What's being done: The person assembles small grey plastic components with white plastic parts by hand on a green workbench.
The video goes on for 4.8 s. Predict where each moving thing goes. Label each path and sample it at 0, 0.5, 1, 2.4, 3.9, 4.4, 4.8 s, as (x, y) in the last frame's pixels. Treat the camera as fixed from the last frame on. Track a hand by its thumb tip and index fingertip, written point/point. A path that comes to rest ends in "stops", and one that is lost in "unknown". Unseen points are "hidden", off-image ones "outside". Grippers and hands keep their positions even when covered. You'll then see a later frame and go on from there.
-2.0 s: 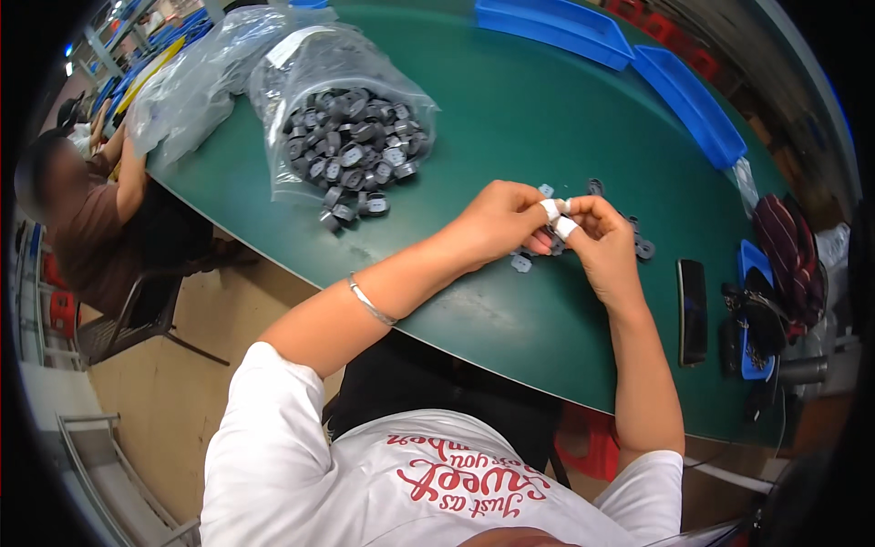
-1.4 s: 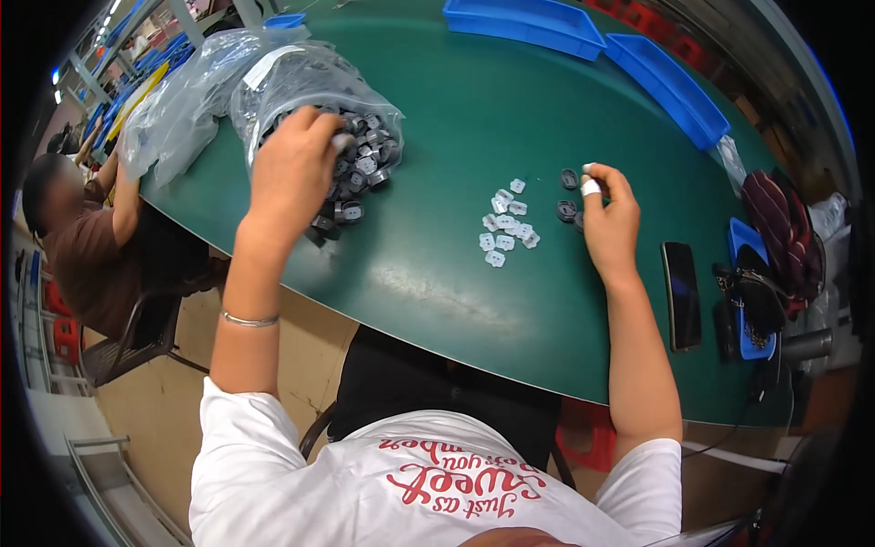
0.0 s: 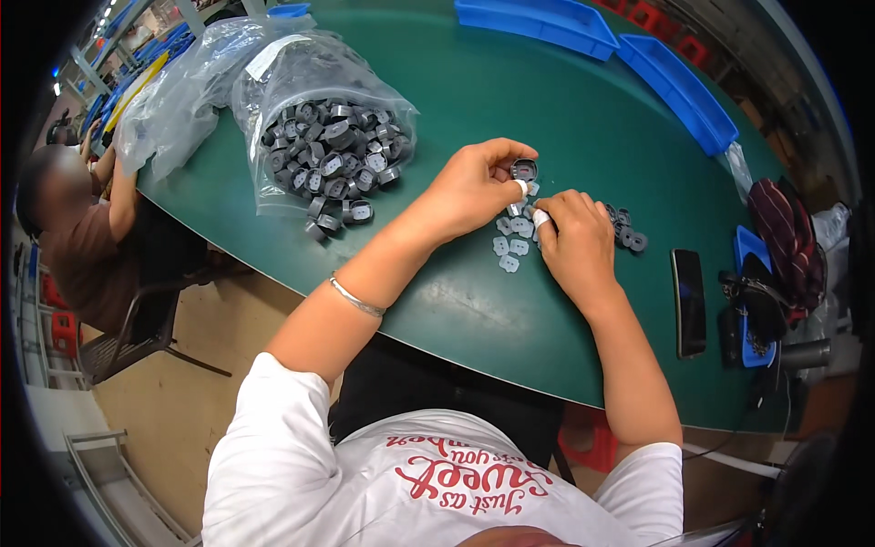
grey round plastic housing: (524, 171) (537, 193) (539, 193) (543, 200) (537, 201) (542, 203) (552, 213)
left hand: (526, 188)/(532, 158) (539, 212)/(546, 185) (543, 207)/(547, 185) (537, 213)/(543, 187) (541, 197)/(544, 192) (537, 192)/(542, 190) (553, 200)/(554, 210)
right hand: (545, 218)/(546, 205) (563, 199)/(562, 185) (564, 208)/(561, 191) (556, 205)/(561, 194) (560, 201)/(550, 191) (553, 205)/(549, 193) (561, 214)/(560, 203)

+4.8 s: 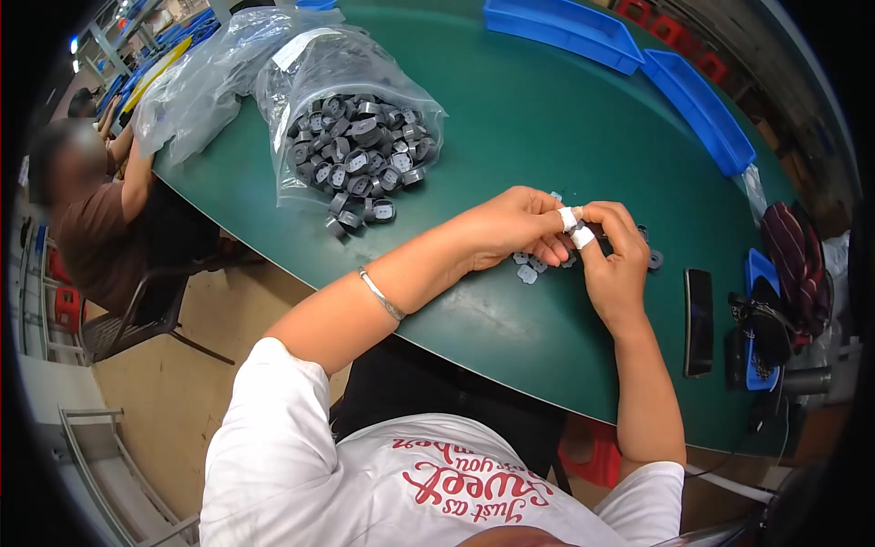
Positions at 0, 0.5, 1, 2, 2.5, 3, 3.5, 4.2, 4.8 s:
grey round plastic housing: (576, 226) (577, 211) (574, 225) (376, 259) stops
grey round plastic housing: hidden hidden hidden hidden (608, 235) (554, 208) (566, 210) (561, 211) (551, 216)
small white plastic insert: hidden hidden hidden hidden (633, 190) (569, 205) (567, 212) hidden hidden
left hand: (577, 213)/(576, 223) (577, 227)/(580, 199) (564, 233)/(577, 212) (538, 219)/(551, 197) (584, 228)/(594, 210) (546, 222)/(550, 198) (558, 223)/(568, 196) (553, 215)/(566, 199) (550, 214)/(555, 204)
right hand: (583, 227)/(582, 216) (595, 210)/(592, 190) (585, 223)/(586, 204) (608, 201)/(604, 185) (634, 189)/(638, 183) (581, 209)/(579, 200) (581, 213)/(580, 205) (575, 214)/(578, 211) (565, 221)/(564, 213)

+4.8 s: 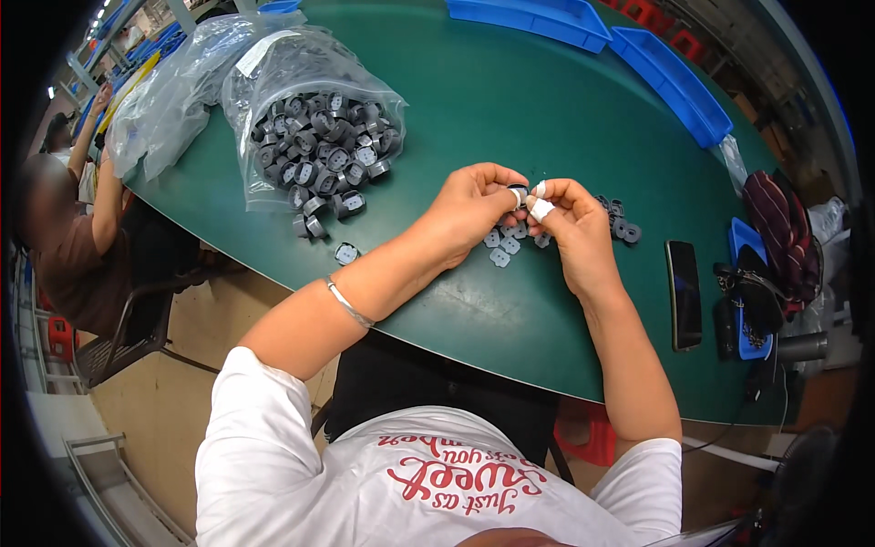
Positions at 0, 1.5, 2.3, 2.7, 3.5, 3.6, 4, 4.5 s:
grey round plastic housing: (520, 197) (522, 203) (534, 202) (541, 198) (539, 196) (538, 199) (538, 204) (458, 145)
left hand: (518, 195)/(524, 185) (527, 202)/(532, 191) (528, 187)/(532, 185) (537, 183)/(541, 213) (542, 217)/(546, 186) (541, 218)/(546, 187) (539, 222)/(543, 191) (465, 162)/(457, 136)
right hand: (534, 200)/(533, 192) (540, 202)/(538, 193) (537, 207)/(538, 194) (550, 207)/(551, 193) (557, 191)/(552, 173) (556, 193)/(553, 176) (553, 203)/(552, 182) (538, 207)/(541, 198)

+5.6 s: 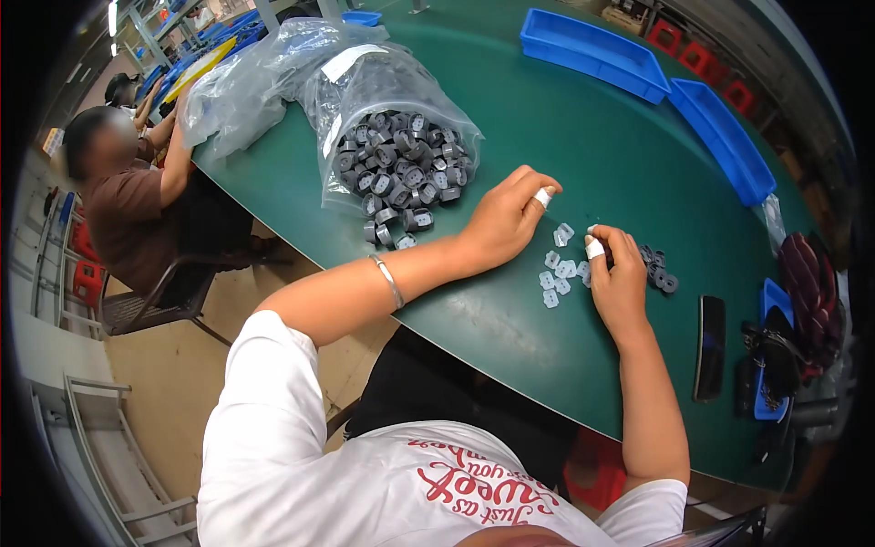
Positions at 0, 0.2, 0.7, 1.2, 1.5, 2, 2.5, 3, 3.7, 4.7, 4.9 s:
grey round plastic housing: hidden hidden (558, 193) hidden hidden hidden (582, 224) (581, 216) (600, 216) (588, 225) (589, 223)
small white plastic insert: hidden hidden hidden hidden hidden hidden (614, 242) (618, 238) (615, 229) (589, 226) hidden
left hand: (547, 190)/(554, 188) (554, 177)/(560, 169) (577, 194)/(573, 190) (577, 230)/(575, 224) (585, 240)/(582, 234) (579, 227)/(579, 225) (587, 228)/(589, 215) (588, 230)/(589, 207) (593, 230)/(602, 205) (582, 236)/(594, 216) (585, 234)/(594, 216)
right hand: (596, 242)/(598, 236) (599, 240)/(599, 234) (592, 243)/(591, 226) (591, 245)/(588, 225) (594, 252)/(590, 232) (597, 252)/(592, 233) (619, 248)/(619, 234) (623, 245)/(624, 233) (621, 241)/(628, 226) (600, 233)/(602, 228) (601, 228)/(603, 223)

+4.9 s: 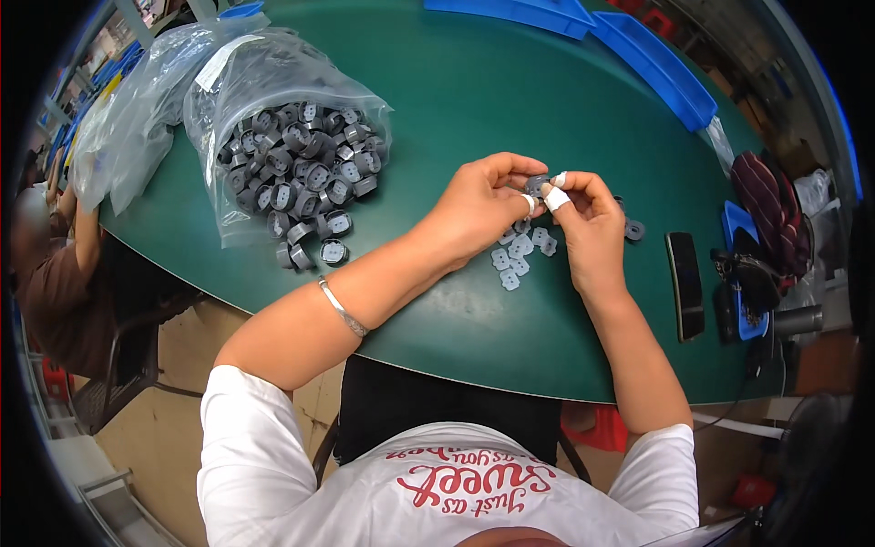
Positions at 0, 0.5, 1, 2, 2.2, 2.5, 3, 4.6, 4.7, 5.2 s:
grey round plastic housing: (537, 185) (533, 195) (526, 192) (544, 197) (544, 202) (551, 204) (541, 189) hidden hidden hidden
grey round plastic housing: hidden hidden hidden hidden hidden hidden hidden hidden (579, 216) (543, 179)
small white plastic insert: hidden hidden hidden hidden hidden hidden hidden (638, 159) (611, 159) (573, 173)
left hand: (536, 199)/(540, 175) (535, 190)/(535, 180) (528, 189)/(531, 178) (534, 210)/(553, 180) (537, 213)/(552, 186) (542, 217)/(552, 189) (530, 200)/(537, 172) (596, 239)/(612, 224) (570, 218)/(581, 207) (539, 193)/(526, 183)
right hand: (552, 189)/(554, 182) (547, 194)/(544, 184) (550, 195)/(539, 184) (563, 188)/(558, 177) (562, 191)/(557, 178) (564, 200)/(566, 185) (569, 188)/(567, 175) (645, 162)/(651, 153) (618, 162)/(620, 149) (583, 176)/(581, 163)

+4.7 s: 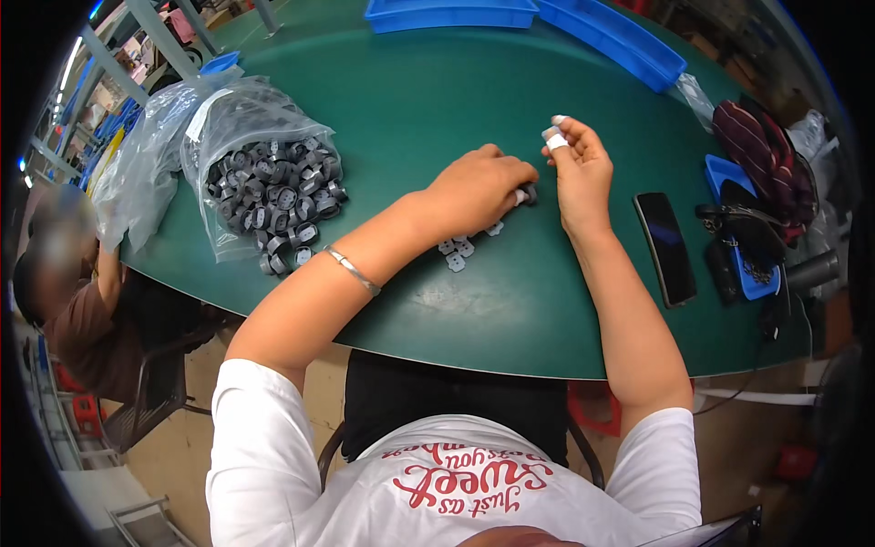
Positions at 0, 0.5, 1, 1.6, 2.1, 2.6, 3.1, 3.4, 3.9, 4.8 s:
grey round plastic housing: (528, 194) (474, 165) (459, 171) (476, 173) (477, 173) (477, 174) (470, 173) (466, 173) (478, 181) (486, 166)
small white plastic insert: (550, 133) (503, 153) (483, 169) (488, 166) (479, 171) (477, 174) hidden hidden hidden hidden
left hand: (518, 198)/(529, 185) (473, 178)/(459, 172) (463, 182)/(460, 158) (485, 193)/(488, 163) (481, 189)/(481, 158) (471, 171)/(479, 161) (469, 171)/(475, 162) (468, 172)/(473, 163) (467, 168)/(479, 158) (485, 185)/(486, 156)
right hand: (556, 134)/(558, 121) (511, 153)/(510, 141) (492, 170)/(489, 160) (498, 168)/(499, 162) (493, 177)/(494, 172) (491, 173)/(492, 168) (489, 176)/(484, 169) (487, 177)/(479, 173) (485, 179)/(483, 172) (502, 162)/(498, 148)

